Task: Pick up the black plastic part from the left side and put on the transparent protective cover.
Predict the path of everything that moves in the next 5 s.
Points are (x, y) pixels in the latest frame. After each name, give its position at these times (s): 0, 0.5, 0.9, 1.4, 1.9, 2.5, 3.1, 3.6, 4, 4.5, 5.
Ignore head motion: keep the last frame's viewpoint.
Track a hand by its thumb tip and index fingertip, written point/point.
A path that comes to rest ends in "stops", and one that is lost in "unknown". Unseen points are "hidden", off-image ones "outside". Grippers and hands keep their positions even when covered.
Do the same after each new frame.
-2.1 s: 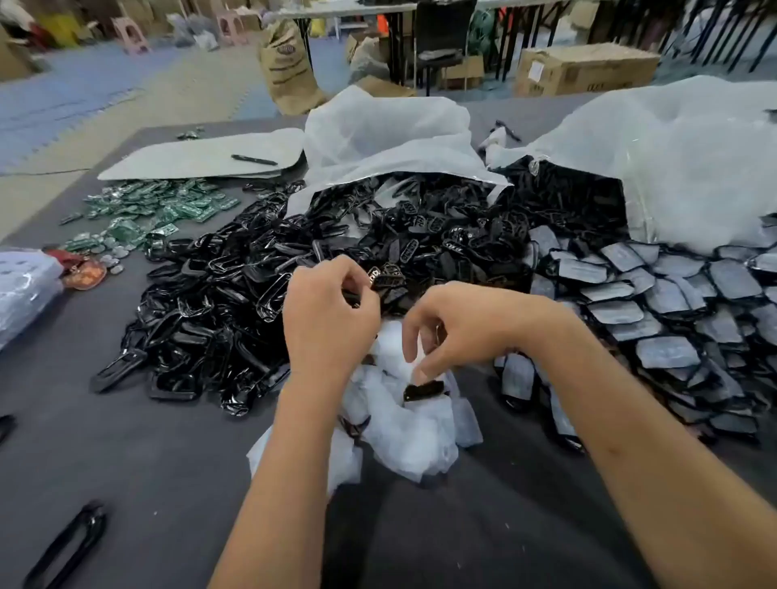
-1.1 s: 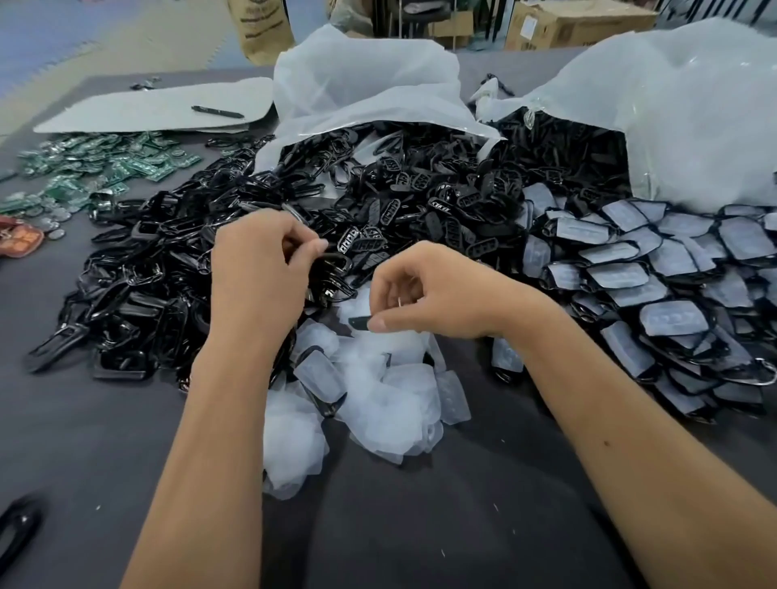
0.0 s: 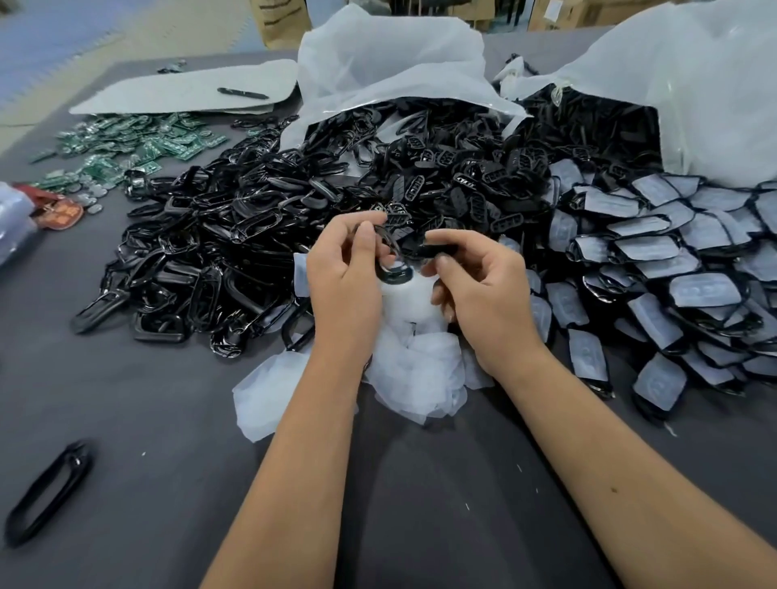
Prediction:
black plastic oval shell frame: (388, 260) (380, 251) (377, 229) (411, 248) (416, 257) (425, 256) (432, 255) (435, 249) (394, 232) (377, 223) (378, 222)
small black plastic button insert: (437, 250) (458, 245) (447, 235) (424, 250) (421, 258) (427, 257) (433, 255) (436, 250) (397, 233) (379, 222) (380, 221)
left hand: (361, 227)/(383, 216) (368, 223)/(376, 222) (383, 248)/(376, 232) (384, 254)/(403, 232) (388, 263)/(414, 234) (417, 260)/(420, 240) (413, 245)/(423, 238) (427, 263)/(425, 244) (387, 245)/(383, 232) (374, 238)/(365, 227) (375, 238)/(368, 226)
right hand: (442, 258)/(428, 241) (456, 242)/(470, 247) (444, 248)/(454, 239) (445, 248)/(447, 246) (442, 250)/(441, 245) (437, 254)/(441, 250) (440, 256)/(446, 236) (445, 251)/(454, 231) (416, 269)/(439, 265) (416, 271)/(425, 286) (401, 297)/(408, 276)

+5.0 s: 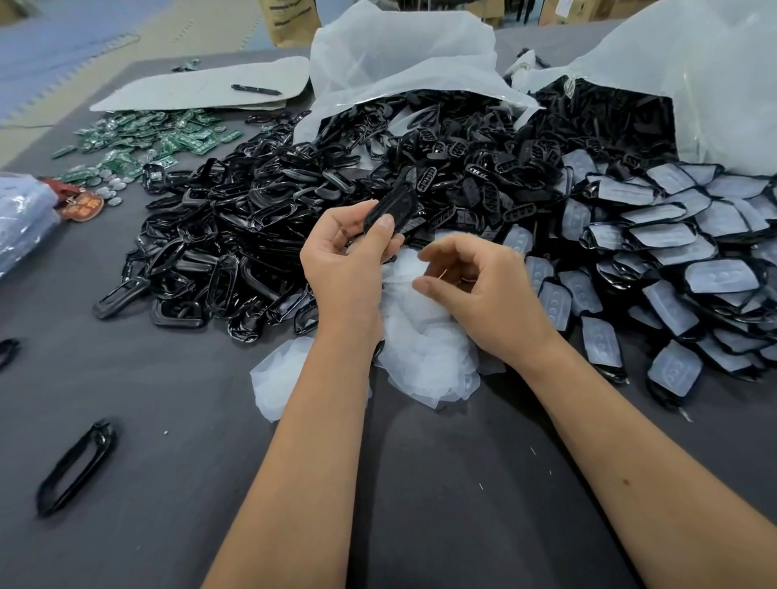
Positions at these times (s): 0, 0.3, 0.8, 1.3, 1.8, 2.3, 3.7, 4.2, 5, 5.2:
black plastic oval shell frame: (391, 210) (389, 209) (391, 208) (390, 209) (401, 219) (411, 225) (433, 244) stops
small black plastic button insert: (393, 209) (391, 208) (393, 206) (392, 207) (403, 217) (414, 224) hidden hidden hidden hidden
translucent protective cover: hidden hidden hidden hidden (453, 256) (449, 249) (440, 253) stops
left hand: (387, 226)/(381, 214) (385, 224)/(377, 212) (386, 224)/(378, 212) (386, 225)/(377, 212) (394, 232)/(390, 216) (400, 237)/(403, 220) (404, 251)/(438, 223) (415, 245)/(440, 227) stops
right hand: (414, 284)/(420, 263) (418, 313)/(421, 289) (458, 250)/(453, 242) (428, 258)/(433, 259) (453, 253)/(453, 222) (450, 245)/(458, 239) (457, 234)/(464, 247) (462, 228)/(469, 245) (456, 231)/(468, 247) (456, 231)/(474, 246)

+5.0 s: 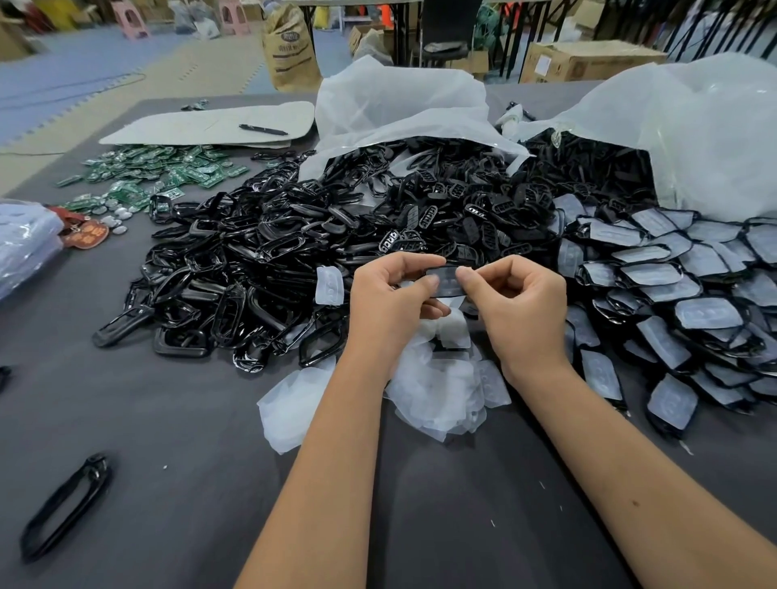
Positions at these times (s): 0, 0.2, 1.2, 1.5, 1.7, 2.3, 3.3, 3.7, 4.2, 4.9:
black plastic oval shell frame: (444, 279) (441, 280) (448, 278) (447, 285) (447, 287) (443, 266) (443, 268) (440, 275) (456, 283) (475, 257)
small black plastic button insert: hidden hidden hidden hidden hidden (444, 267) (444, 270) (441, 276) (457, 284) (475, 258)
left hand: (429, 284)/(442, 266) (425, 282)/(441, 265) (437, 282)/(442, 271) (436, 289)/(442, 275) (436, 292)/(441, 273) (426, 259)/(440, 264) (433, 260)/(440, 267) (427, 263)/(433, 278) (449, 270)/(449, 280) (447, 263)/(451, 243)
right hand: (460, 266)/(472, 281) (460, 267)/(478, 281) (453, 273)/(467, 281) (463, 273)/(466, 283) (473, 276)/(467, 278) (451, 280)/(455, 284) (462, 288)/(459, 264) (456, 296)/(455, 265) (475, 290)/(462, 259) (487, 274)/(497, 240)

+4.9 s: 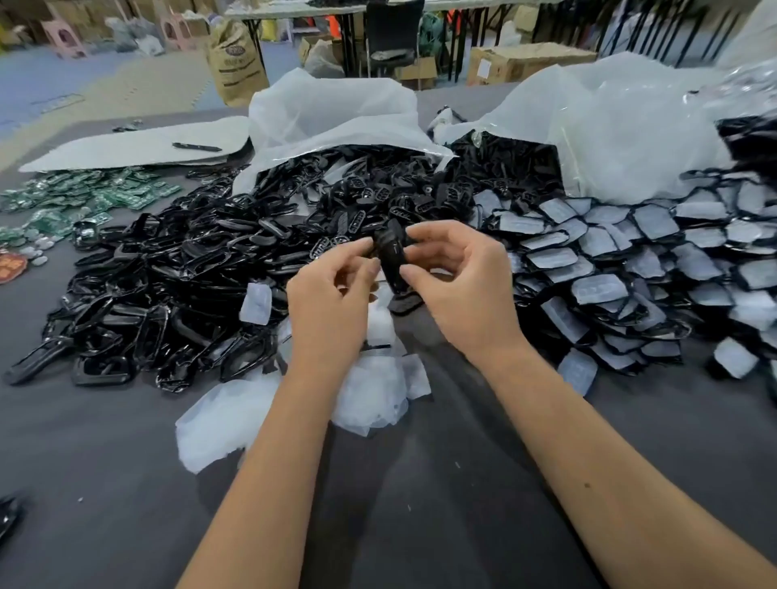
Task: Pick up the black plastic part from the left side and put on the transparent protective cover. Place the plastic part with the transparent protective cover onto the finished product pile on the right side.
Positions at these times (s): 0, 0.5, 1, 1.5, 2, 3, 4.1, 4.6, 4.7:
small black plastic button insert: hidden hidden hidden hidden hidden (373, 274) (367, 275) (361, 285) (359, 285)
left hand: (368, 263)/(371, 244) (566, 229)/(568, 194) (400, 282)/(403, 267) (331, 275)/(333, 280) (327, 274)/(324, 285) (318, 281)/(310, 273) (326, 289)/(332, 273) (328, 292)/(339, 278) (329, 291)/(341, 278)
right hand: (405, 270)/(410, 237) (624, 218)/(603, 201) (441, 238)/(419, 235) (370, 289)/(367, 287) (357, 278)/(389, 309) (371, 279)/(376, 265) (383, 273)/(389, 275) (378, 275)/(382, 277) (375, 276)/(385, 282)

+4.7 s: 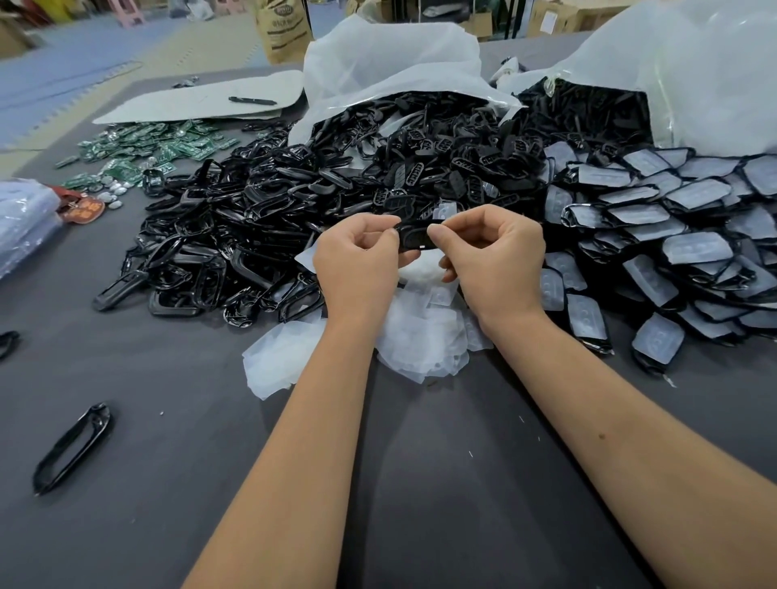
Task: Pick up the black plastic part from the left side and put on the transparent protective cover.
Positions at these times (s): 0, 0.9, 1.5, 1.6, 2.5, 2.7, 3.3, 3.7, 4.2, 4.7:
black plastic oval shell frame: (413, 236) (415, 227) (418, 235) (418, 235) (393, 225) (391, 221) (390, 219) (402, 229) (410, 227) (423, 233)
small black plastic button insert: (416, 236) (417, 227) (421, 235) (421, 235) (396, 224) (394, 220) (394, 217) (405, 228) hidden hidden
left hand: (385, 241)/(398, 228) (404, 236)/(395, 224) (408, 241)/(402, 223) (408, 242)/(404, 221) (386, 228)/(378, 215) (383, 228)/(375, 214) (379, 225)/(371, 214) (403, 234)/(405, 215) (396, 233)/(405, 214) (398, 226)/(424, 219)
right hand: (434, 227)/(444, 233) (423, 227)/(438, 223) (427, 235)/(444, 240) (428, 234)/(444, 240) (404, 303)/(414, 291) (416, 280)/(418, 267) (430, 224)/(449, 250) (455, 220)/(447, 216) (439, 229)/(446, 232) (442, 225)/(449, 235)

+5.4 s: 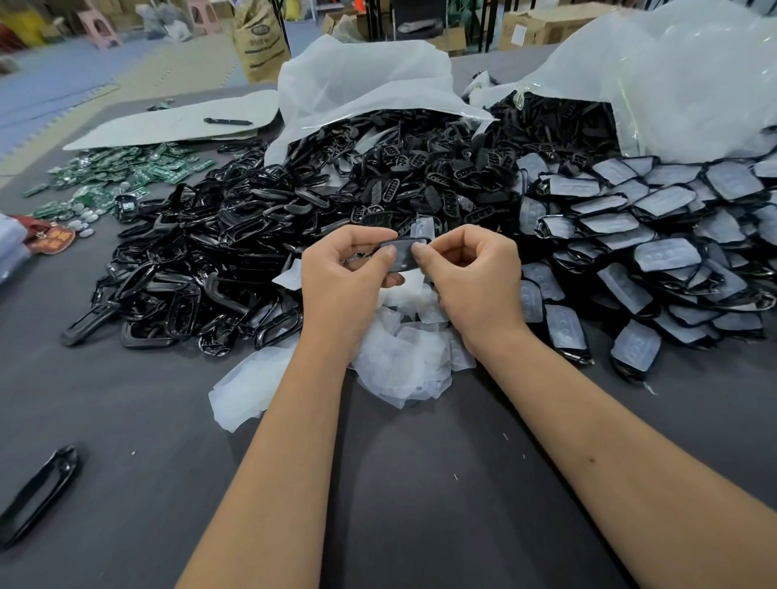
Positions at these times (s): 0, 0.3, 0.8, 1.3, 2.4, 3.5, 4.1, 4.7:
black plastic oval shell frame: (402, 254) (403, 248) (405, 253) (400, 254) (391, 231) (398, 235) (400, 254) (408, 268)
translucent protective cover: (403, 255) (406, 249) (408, 253) (402, 254) hidden hidden (404, 254) (413, 268)
left hand: (389, 252)/(394, 240) (386, 249)/(392, 235) (393, 255)/(395, 242) (392, 259)/(392, 242) (380, 232)/(382, 237) (380, 234)/(385, 238) (391, 255)/(379, 251) (398, 269)/(389, 263)
right hand: (416, 246)/(427, 258) (415, 243)/(426, 245) (426, 243)/(424, 251) (426, 244)/(421, 234) (414, 252)/(404, 230) (422, 257)/(422, 227) (443, 249)/(421, 231) (400, 282)/(415, 251)

